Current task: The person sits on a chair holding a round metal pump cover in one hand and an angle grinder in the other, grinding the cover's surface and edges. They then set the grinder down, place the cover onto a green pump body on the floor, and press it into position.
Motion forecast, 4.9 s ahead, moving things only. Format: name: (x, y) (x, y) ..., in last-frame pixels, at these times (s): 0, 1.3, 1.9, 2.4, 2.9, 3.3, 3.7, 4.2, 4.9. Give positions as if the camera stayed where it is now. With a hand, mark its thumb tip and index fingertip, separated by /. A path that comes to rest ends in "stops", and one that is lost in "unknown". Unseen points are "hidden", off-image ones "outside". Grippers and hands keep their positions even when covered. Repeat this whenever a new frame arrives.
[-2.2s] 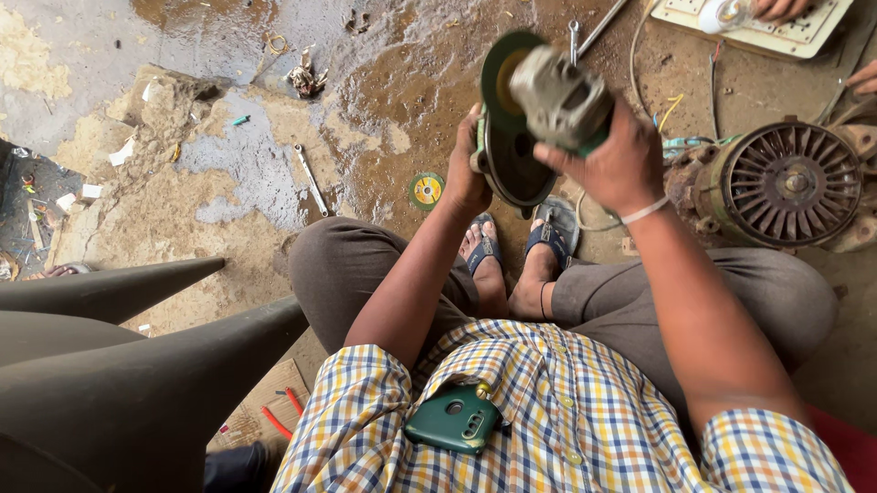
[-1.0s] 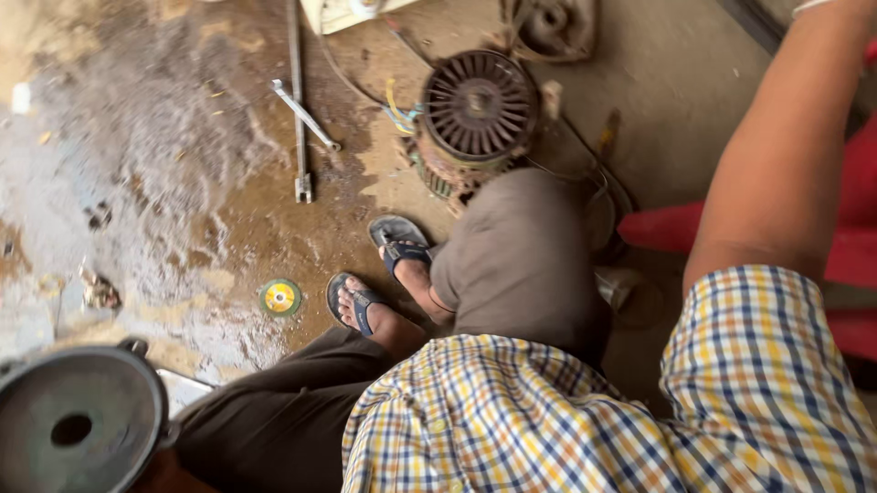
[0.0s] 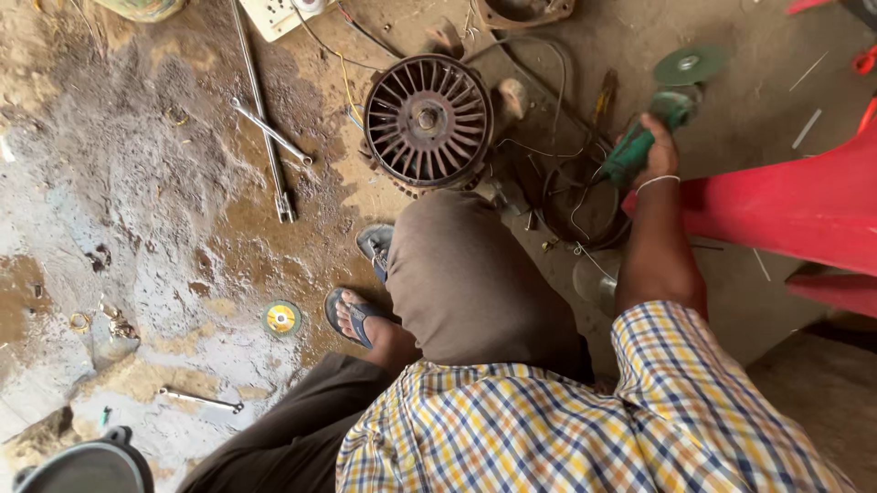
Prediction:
green angle grinder: (658, 120) (632, 148) (630, 138) (640, 115) (598, 160) stops
round green metal pump cover: (82, 477) outside outside outside outside (163, 358) (311, 287) (424, 272) (470, 187)
left hand: (138, 485)/(146, 422) outside outside outside outside (105, 462)/(105, 397) (183, 356)/(244, 268) (323, 287)/(383, 250) (426, 215)/(438, 183)
right hand: (646, 100)/(637, 109) (635, 135)/(653, 144) (571, 159)/(622, 151) (596, 121)/(667, 114) (434, 262)/(439, 227) (643, 139)/(623, 115) (606, 64)/(540, 29) (454, 163)/(408, 214) (499, 116)/(444, 138)

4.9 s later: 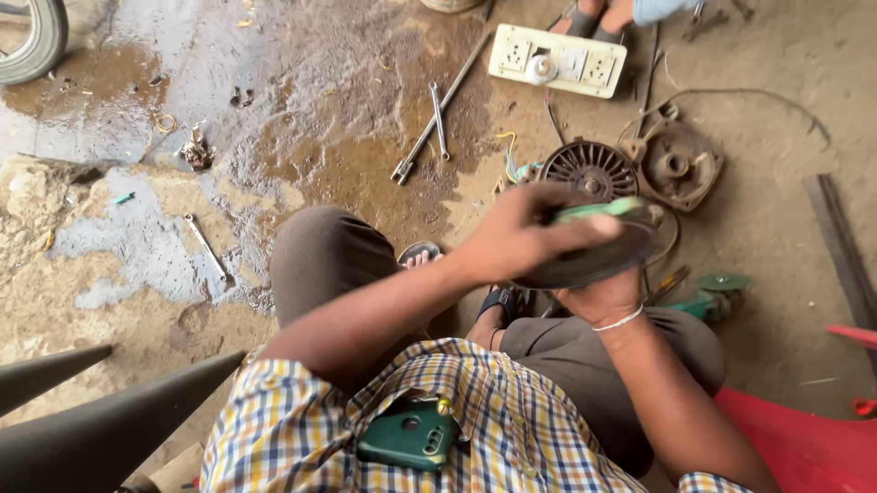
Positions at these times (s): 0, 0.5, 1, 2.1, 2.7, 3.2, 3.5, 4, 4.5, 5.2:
round green metal pump cover: (589, 244) (782, 358) (686, 186) (601, 185) (598, 184) stops
left hand: (592, 221)/(590, 218) (788, 307)/(810, 265) (649, 119)/(671, 99) (551, 143)/(550, 131) (538, 144)/(554, 136) (541, 142)/(556, 142) (541, 144)/(544, 136) (539, 144)/(549, 141) (536, 126)/(529, 120) (509, 210)/(537, 130)
right hand: (628, 222)/(579, 207) (807, 242)/(745, 200) (764, 149)/(756, 141) (620, 150)/(629, 161) (615, 151)/(621, 145) stops

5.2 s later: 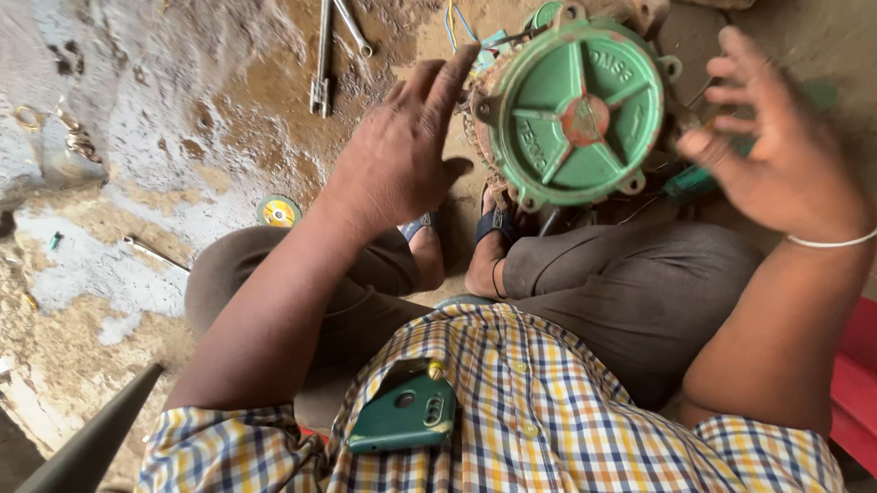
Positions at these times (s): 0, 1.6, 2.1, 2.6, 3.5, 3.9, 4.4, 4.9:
right hand: (675, 149)/(732, 32) (697, 92)/(704, 44) outside outside outside unknown

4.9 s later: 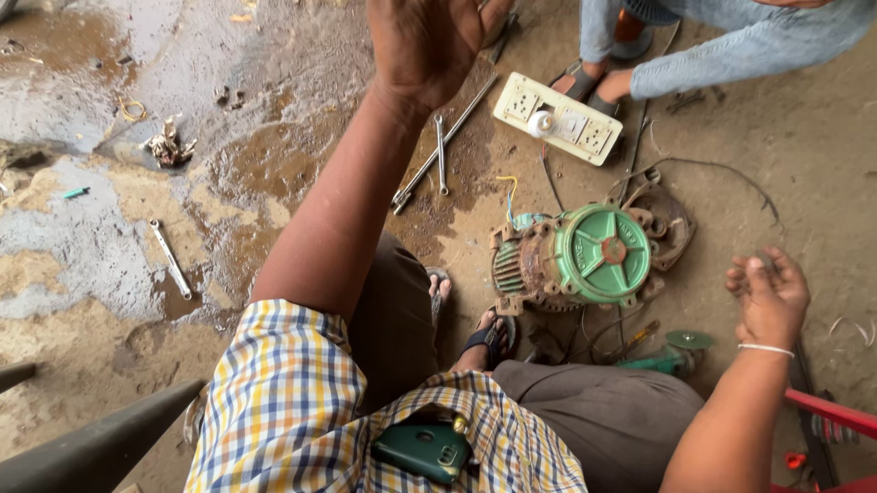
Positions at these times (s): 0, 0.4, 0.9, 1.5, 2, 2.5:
left hand: outside outside outside (452, 133)/(434, 80) (432, 26)/(414, 6) (432, 140)/(433, 102)
right hand: (750, 261)/(763, 250) (750, 258)/(760, 246) (753, 263)/(760, 253) (746, 264)/(755, 255) (775, 290)/(779, 279) (725, 286)/(733, 276)

